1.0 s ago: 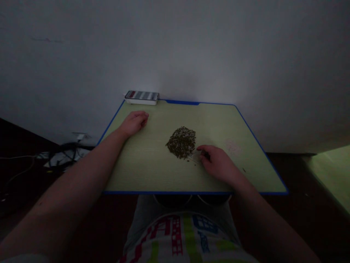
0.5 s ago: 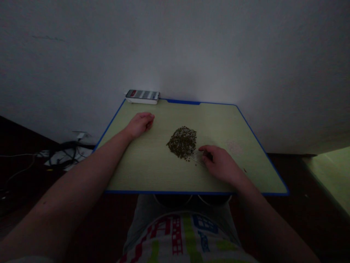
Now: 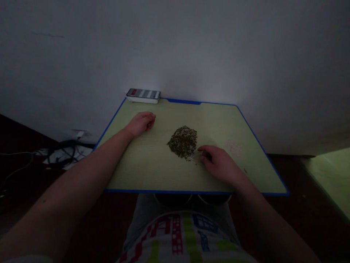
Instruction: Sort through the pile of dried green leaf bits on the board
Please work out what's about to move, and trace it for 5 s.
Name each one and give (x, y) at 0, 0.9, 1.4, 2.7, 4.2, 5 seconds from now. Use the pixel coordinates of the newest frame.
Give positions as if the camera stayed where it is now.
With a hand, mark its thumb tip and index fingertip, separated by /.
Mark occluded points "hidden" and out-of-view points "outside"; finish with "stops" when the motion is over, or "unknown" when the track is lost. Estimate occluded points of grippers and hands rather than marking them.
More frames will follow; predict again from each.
clear plastic scraper: (197, 156) (194, 158) (190, 161) (183, 166) (176, 175) (178, 180)
small bunch of dried leaf bits: hidden (189, 162) (186, 166) (183, 172) (174, 182) (169, 190)
right hand: (204, 156)/(198, 150) (199, 156)/(193, 149) (199, 160)/(192, 155) (192, 164)/(184, 159) (183, 174)/(174, 168) (186, 181)/(176, 173)

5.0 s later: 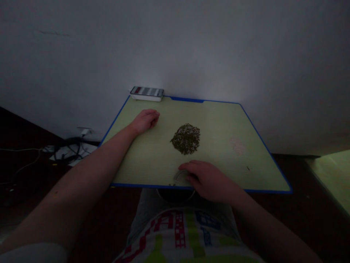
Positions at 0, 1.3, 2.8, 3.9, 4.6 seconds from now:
clear plastic scraper: (181, 176) (172, 182) (202, 150) (215, 147) (199, 154)
right hand: (189, 176)/(180, 169) (180, 182)/(168, 179) (210, 153)/(205, 144) (222, 149)/(218, 143) (206, 156)/(200, 149)

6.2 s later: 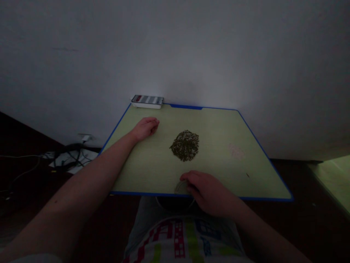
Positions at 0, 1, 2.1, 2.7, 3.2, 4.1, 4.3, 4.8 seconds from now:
clear plastic scraper: (182, 188) (200, 163) (202, 161) (204, 160) (206, 161) (208, 156) (211, 154) (215, 152)
right hand: (191, 187)/(180, 181) (204, 166)/(201, 157) (207, 163)/(204, 154) (209, 160)/(206, 152) (211, 164)/(206, 155) (212, 157)/(208, 151) (214, 156)/(210, 150) (219, 155)/(214, 150)

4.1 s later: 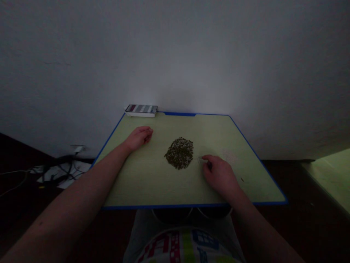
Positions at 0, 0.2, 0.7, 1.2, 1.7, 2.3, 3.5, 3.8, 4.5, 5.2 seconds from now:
clear plastic scraper: (203, 162) (205, 160) (210, 158) (214, 158) (215, 159) (218, 160) (211, 155) (223, 156) (203, 159) (210, 159)
left hand: (153, 130)/(148, 138) (153, 131)/(149, 137) (152, 132)/(150, 135) (152, 131)/(151, 132) (150, 123)/(143, 111) (153, 125)/(150, 114) (154, 132)/(153, 134) stops
right hand: (206, 163)/(202, 158) (208, 162)/(204, 157) (213, 161)/(208, 156) (218, 160)/(213, 155) (219, 160)/(214, 155) (221, 161)/(216, 155) (213, 156)/(207, 149) (227, 155)/(221, 148) (207, 162)/(200, 155) (213, 159)/(206, 153)

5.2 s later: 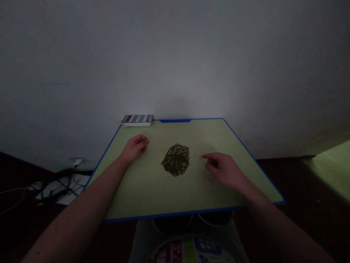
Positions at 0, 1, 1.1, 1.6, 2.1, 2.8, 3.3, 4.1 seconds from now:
clear plastic scraper: (206, 164) (203, 165) (200, 152) (198, 151) (195, 153) (197, 154) (199, 156) (204, 157)
right hand: (208, 164)/(202, 158) (203, 161)/(196, 152) (204, 154)/(198, 146) (201, 150)/(196, 154) (198, 150)/(193, 154) (199, 151)/(196, 154) (202, 153)/(199, 156) (209, 152)/(204, 158)

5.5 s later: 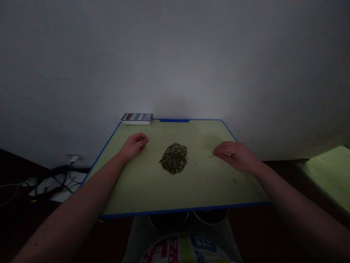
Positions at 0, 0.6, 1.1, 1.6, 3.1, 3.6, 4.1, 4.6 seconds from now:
clear plastic scraper: (213, 155) (196, 159) (198, 163) (196, 164) (190, 176) (192, 182) stops
right hand: (218, 154)/(212, 155) (198, 156)/(190, 155) (197, 159)/(190, 156) (197, 160)/(189, 158) (193, 176)/(193, 174) (194, 179)/(192, 168) (193, 177)/(192, 171) (193, 177)/(190, 171)

